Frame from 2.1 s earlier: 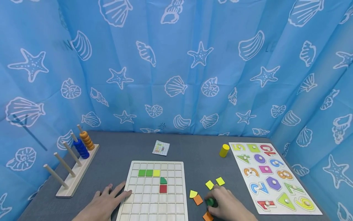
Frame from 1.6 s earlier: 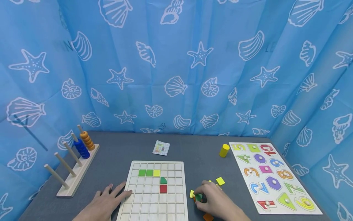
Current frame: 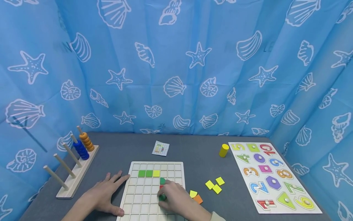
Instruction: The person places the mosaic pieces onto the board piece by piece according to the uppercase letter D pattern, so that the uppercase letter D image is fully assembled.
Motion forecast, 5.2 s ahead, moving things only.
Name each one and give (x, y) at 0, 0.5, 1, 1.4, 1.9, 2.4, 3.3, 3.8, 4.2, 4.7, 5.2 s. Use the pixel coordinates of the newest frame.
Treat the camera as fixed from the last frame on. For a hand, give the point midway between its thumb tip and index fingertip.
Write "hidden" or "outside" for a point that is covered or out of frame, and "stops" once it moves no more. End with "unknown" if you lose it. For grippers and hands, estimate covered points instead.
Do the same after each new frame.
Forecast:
yellow quarter-circle tile: (193, 194) (193, 194) (193, 194) (193, 194) (193, 193) (190, 195) (177, 194) (160, 202) (155, 205) stops
right hand: (163, 203) (162, 202) (164, 198) (177, 192) (193, 197) (188, 198) (176, 197) (160, 206) (156, 209) (157, 211) (157, 207)

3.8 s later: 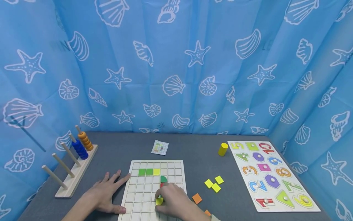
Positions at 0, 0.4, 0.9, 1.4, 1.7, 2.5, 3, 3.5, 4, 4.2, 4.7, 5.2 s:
orange square tile: (197, 198) (197, 198) (197, 198) (197, 198) (197, 198) (197, 198) (196, 197) (195, 196) (193, 198) (192, 197) (183, 195) (161, 199)
right hand: (159, 205) (155, 208) (156, 209) (156, 206) (165, 200) (194, 194) (197, 201) (195, 200) (193, 200) (192, 200) (182, 198) (161, 202)

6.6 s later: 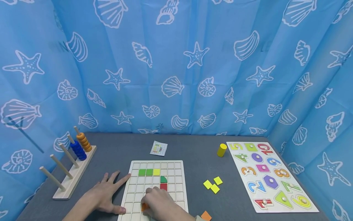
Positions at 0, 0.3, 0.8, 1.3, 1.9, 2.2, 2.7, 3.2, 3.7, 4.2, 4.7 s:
orange square tile: (206, 216) (206, 216) (206, 216) (206, 216) (206, 216) (206, 217) (200, 206) (197, 205) (179, 199) (155, 199) (141, 206)
right hand: (147, 212) (146, 212) (152, 207) (173, 205) (199, 218) (203, 220) (200, 210) (197, 209) (179, 202) (156, 202) (142, 208)

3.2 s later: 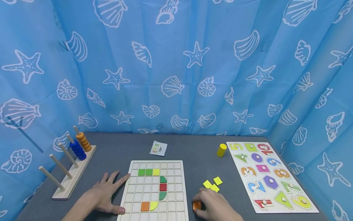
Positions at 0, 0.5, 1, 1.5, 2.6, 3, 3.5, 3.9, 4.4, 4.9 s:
orange square tile: (197, 206) (179, 199) (155, 199) (140, 206) (136, 207) stops
right hand: (197, 209) (178, 202) (155, 202) (141, 208) (136, 210) (138, 203) (161, 186) (187, 181) (206, 183) (205, 187)

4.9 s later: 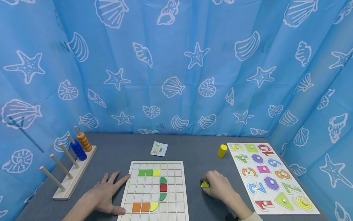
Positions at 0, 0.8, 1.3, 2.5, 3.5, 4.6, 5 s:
yellow square tile: (205, 184) (196, 186) (185, 186) (141, 197) (137, 198) stops
right hand: (205, 187) (196, 189) (185, 188) (141, 200) (139, 200) (154, 195) (174, 192)

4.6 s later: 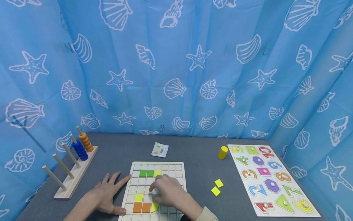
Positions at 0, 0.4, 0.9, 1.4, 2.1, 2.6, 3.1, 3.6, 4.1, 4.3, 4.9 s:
yellow square tile: (216, 191) (216, 191) (216, 192) (216, 193) (206, 192) (204, 191) (196, 187) (174, 182) (150, 183) (143, 186) (139, 188)
right hand: (155, 196) (175, 193) (201, 193) (217, 196) (206, 193) (205, 193) (196, 190) (174, 185) (151, 186) (144, 188) (141, 190)

